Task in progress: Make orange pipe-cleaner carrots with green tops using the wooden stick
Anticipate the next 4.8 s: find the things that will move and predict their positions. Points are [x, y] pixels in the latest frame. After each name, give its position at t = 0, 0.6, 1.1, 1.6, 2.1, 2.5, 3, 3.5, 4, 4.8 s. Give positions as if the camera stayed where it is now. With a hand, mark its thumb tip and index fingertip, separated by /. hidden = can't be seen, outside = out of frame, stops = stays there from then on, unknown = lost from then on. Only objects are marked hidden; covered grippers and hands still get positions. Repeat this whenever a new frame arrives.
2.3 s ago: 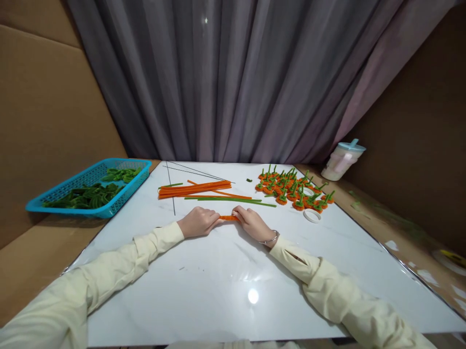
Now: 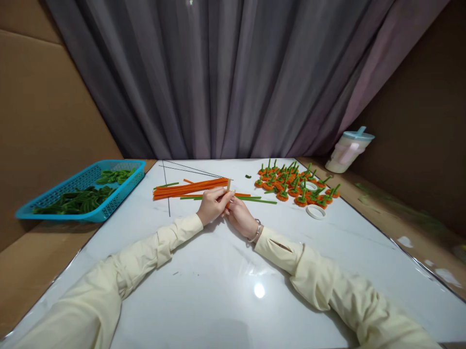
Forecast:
left hand: [233, 192]/[226, 204] [231, 200]/[230, 209] [231, 200]/[229, 209] [231, 199]/[231, 206] [231, 200]/[233, 204] [232, 203]/[233, 207] [230, 198]/[219, 212] [230, 196]/[233, 204] [232, 199]/[233, 205] [232, 199]/[231, 207]
right hand: [224, 207]/[223, 198] [223, 206]/[227, 206] [222, 206]/[225, 203] [228, 197]/[229, 199] [232, 197]/[230, 199] stops

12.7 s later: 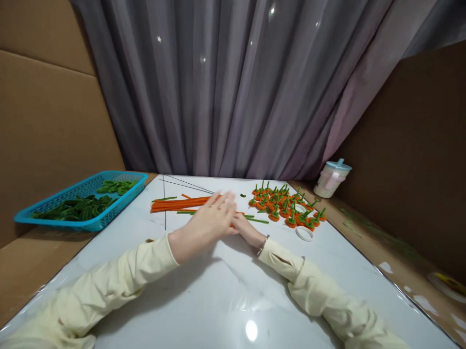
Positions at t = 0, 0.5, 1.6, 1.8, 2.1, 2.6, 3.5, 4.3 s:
wooden stick: [226, 220] [226, 236] [228, 241] [228, 242] [228, 244] [223, 240] [222, 219] hidden
coiled orange pipe cleaner: [229, 226] [228, 236] [229, 241] [229, 242] [228, 244] [225, 240] [223, 219] hidden
left hand: [241, 235]/[239, 219] [203, 233]/[207, 238] [207, 241]/[213, 248] [210, 243]/[212, 250] [211, 245]/[213, 251] [212, 241]/[213, 246] [212, 220]/[216, 214] [229, 225]/[221, 235]
right hand: [223, 216]/[228, 232] [235, 238]/[239, 238] [236, 242]/[238, 246] [235, 243]/[237, 246] [233, 244]/[235, 247] [227, 239]/[231, 245] [230, 222]/[233, 223] [230, 224]/[232, 225]

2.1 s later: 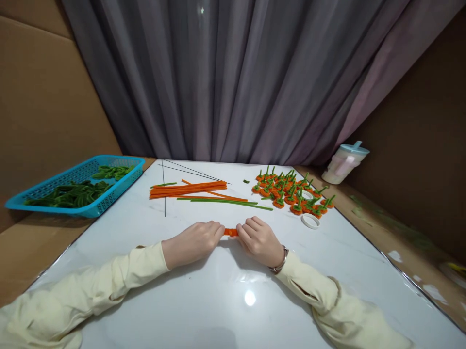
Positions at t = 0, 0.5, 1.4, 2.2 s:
wooden stick: [230, 232] [225, 227] [224, 206] hidden
coiled orange pipe cleaner: [231, 232] [227, 227] [224, 206] hidden
left hand: [212, 234]/[215, 239] [213, 229]/[215, 234] [214, 207]/[217, 201] [231, 212]/[223, 222]
right hand: [235, 232]/[238, 234] [229, 227]/[233, 232] [233, 209]/[235, 210] [232, 211]/[234, 212]

